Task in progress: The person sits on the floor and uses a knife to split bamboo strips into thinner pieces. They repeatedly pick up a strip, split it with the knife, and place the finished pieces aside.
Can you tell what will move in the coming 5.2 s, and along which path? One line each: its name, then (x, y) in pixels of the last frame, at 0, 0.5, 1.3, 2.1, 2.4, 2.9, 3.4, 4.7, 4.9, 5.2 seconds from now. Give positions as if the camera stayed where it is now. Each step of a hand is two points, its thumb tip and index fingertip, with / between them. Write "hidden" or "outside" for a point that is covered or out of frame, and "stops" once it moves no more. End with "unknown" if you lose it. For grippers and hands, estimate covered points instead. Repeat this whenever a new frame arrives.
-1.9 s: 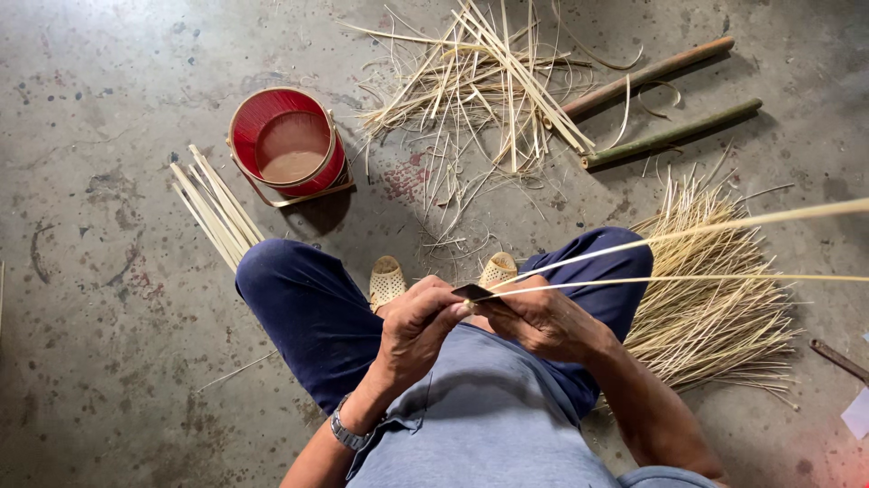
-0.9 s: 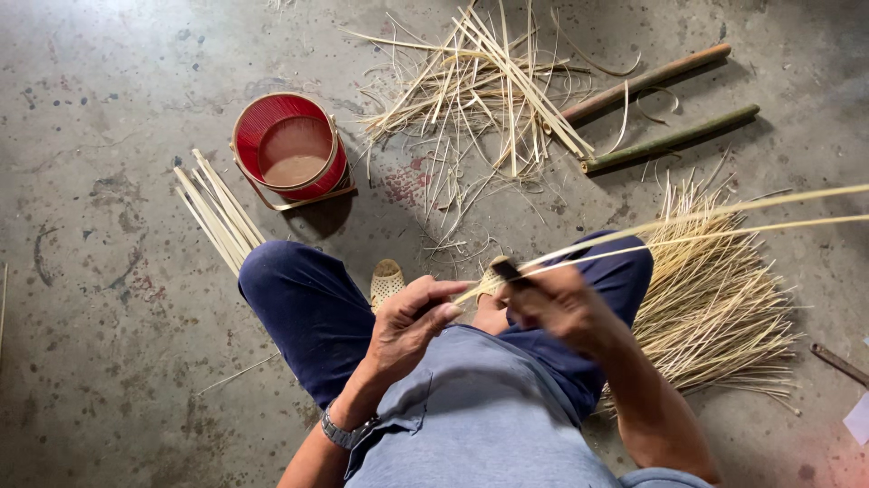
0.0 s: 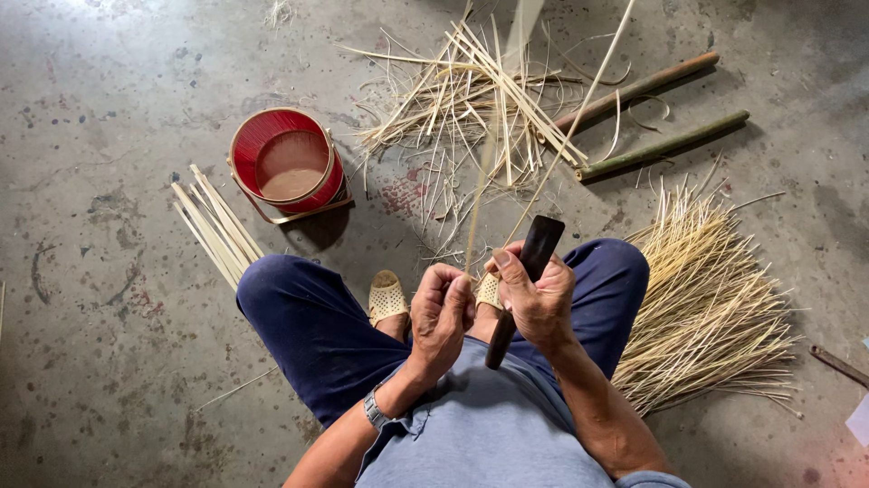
dark-bladed knife: (523, 285) (529, 284) (594, 280) (663, 350) (599, 289) (499, 281) (557, 294) (537, 350) (531, 353) (529, 356)
long bamboo strip: (489, 149) (477, 142) (424, 198) (449, 198) (582, 188) (442, 216) (478, 259) (512, 330) stops
thin bamboo strip: (568, 140) (586, 145) (648, 192) hidden hidden hidden hidden hidden hidden hidden
left hand: (463, 282)/(467, 285) (465, 283)/(478, 275) (450, 271)/(459, 267) (463, 295)/(471, 286) (494, 314)/(502, 306) (376, 130)/(404, 80) (469, 204)/(486, 182) (517, 353)/(517, 327) stops
right hand: (503, 257)/(499, 258) (514, 252)/(512, 253) (599, 236)/(587, 247) (662, 297)/(651, 308) (580, 254)/(561, 240) (474, 270)/(471, 259) (563, 249)/(540, 241) (552, 369)/(536, 340) (553, 380)/(530, 344) (552, 378)/(527, 343)

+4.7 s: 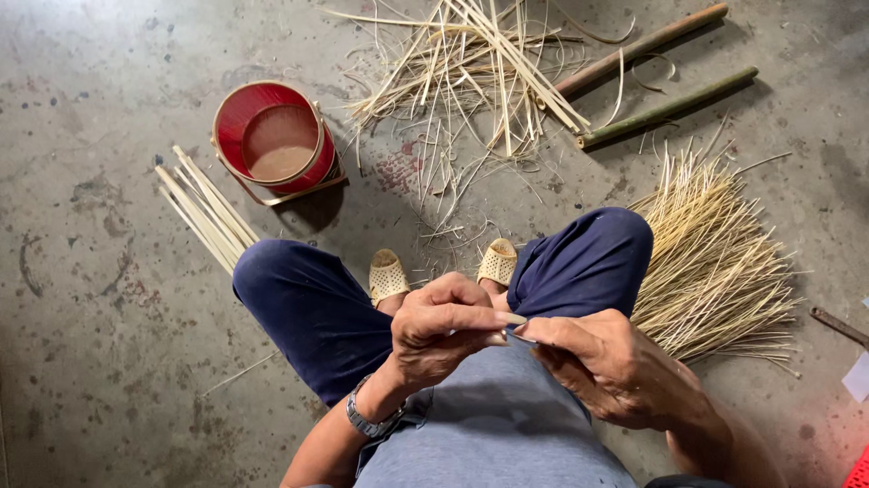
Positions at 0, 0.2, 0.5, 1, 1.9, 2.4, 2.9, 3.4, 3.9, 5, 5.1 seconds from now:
dark-bladed knife: (527, 339) (520, 343) (518, 346) (521, 343) (513, 358) (531, 357) (515, 355) (538, 339) (531, 328) (543, 321) (535, 321)
long bamboo strip: (500, 320) (500, 323) (501, 323) (501, 321) (496, 335) (478, 340) (492, 343) (492, 330) (491, 322) stops
left hand: (505, 345)/(503, 319) (503, 349)/(503, 322) (500, 351)/(503, 323) (500, 346)/(501, 321) (497, 360)/(495, 335) (484, 356)/(481, 315) (493, 351)/(488, 330) (481, 341)/(476, 320) (483, 347)/(479, 304) (473, 324)/(466, 307) (477, 326)/(468, 311)
right hand: (543, 358)/(525, 329) (544, 369)/(519, 335) (543, 367)/(515, 334) (538, 364)/(513, 333) (531, 373)/(524, 357) (532, 370)/(528, 359) (525, 364)/(511, 340) (531, 356)/(520, 337) (530, 343)/(525, 333) (540, 334)/(532, 327) (531, 334)/(526, 329)

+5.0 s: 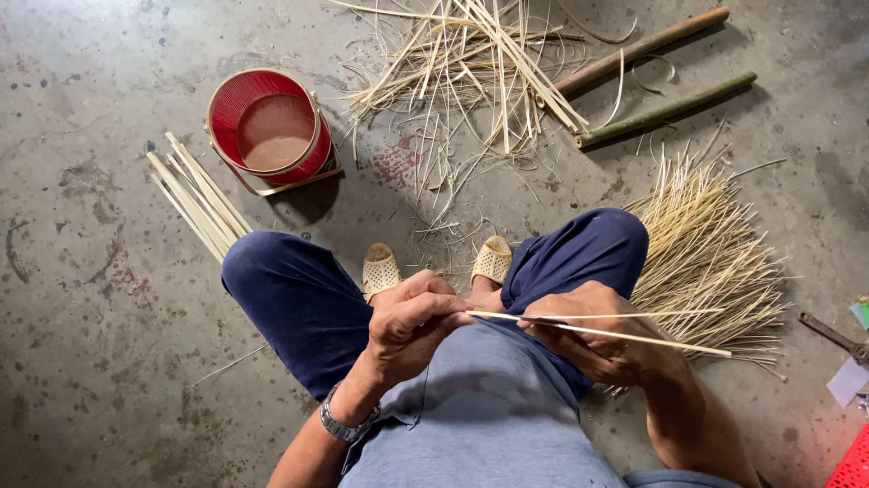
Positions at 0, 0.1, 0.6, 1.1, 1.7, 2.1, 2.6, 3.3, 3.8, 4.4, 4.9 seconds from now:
dark-bladed knife: (543, 321) (535, 320) (534, 313) (515, 313) (509, 309) (528, 305) (521, 306) (518, 314) (523, 309) (520, 307) (508, 314)
long bamboo strip: (496, 316) (496, 316) (522, 310) (549, 320) (599, 318) (613, 309) (628, 313) (638, 320) (644, 314) (644, 320) (652, 327)
left hand: (474, 322)/(467, 305) (478, 324)/(469, 309) (474, 323)/(471, 292) (491, 317)/(492, 297) (491, 315)/(489, 299) (472, 314)/(468, 301) (489, 328)/(487, 292) (486, 321)/(480, 304) (470, 316)/(464, 299) (466, 323)/(461, 287) (480, 323)/(477, 305)
right hand: (540, 334)/(532, 327) (531, 334)/(526, 328) (532, 328)/(521, 322) (513, 331)/(517, 326) (513, 329)/(495, 316) (523, 323)/(508, 313) (516, 324)/(519, 320) (519, 329)/(507, 319) (525, 329)/(506, 316) (521, 332)/(505, 315) (514, 334)/(494, 316)

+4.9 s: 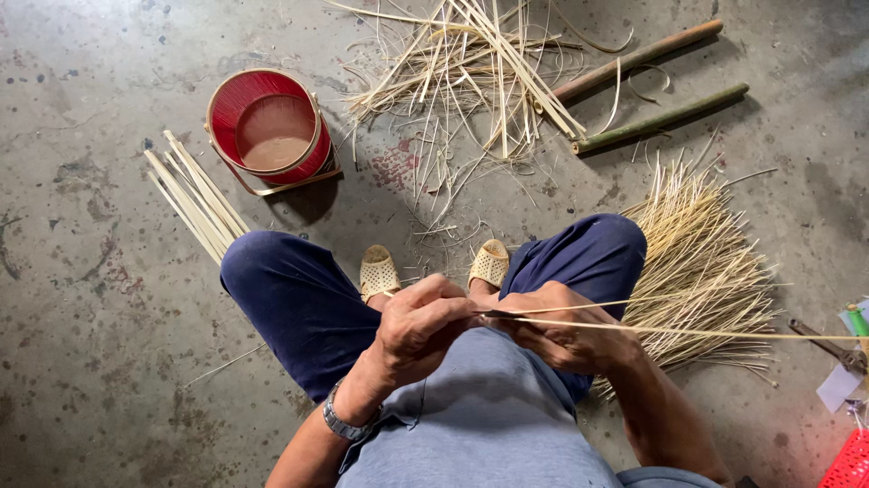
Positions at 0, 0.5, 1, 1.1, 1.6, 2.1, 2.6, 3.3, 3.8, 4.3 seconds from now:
dark-bladed knife: (508, 316) (522, 308) (505, 309) (513, 310) (512, 313) (501, 308) (518, 315) (509, 310) (520, 279) (534, 285)
long bamboo strip: (652, 329) (657, 318) (664, 317) (666, 312) (669, 315) (669, 303) (647, 219) (483, 145) (466, 129) (461, 115)
left hand: (481, 323)/(479, 305) (460, 314)/(457, 298) (486, 321)/(488, 298) (475, 329)/(470, 289) (466, 323)/(465, 306) (478, 321)/(472, 304) (533, 298)/(558, 269) (476, 157)/(486, 147) (468, 148)/(474, 136) (468, 145)/(472, 126)
right hand: (514, 335)/(494, 317) (523, 328)/(507, 317) (513, 334)/(495, 315) (513, 331)/(504, 317) (513, 333)/(501, 322) (503, 333)/(482, 312) (500, 334)/(480, 316) (489, 328)/(497, 322) (481, 251)/(471, 246) (493, 262)/(486, 255)

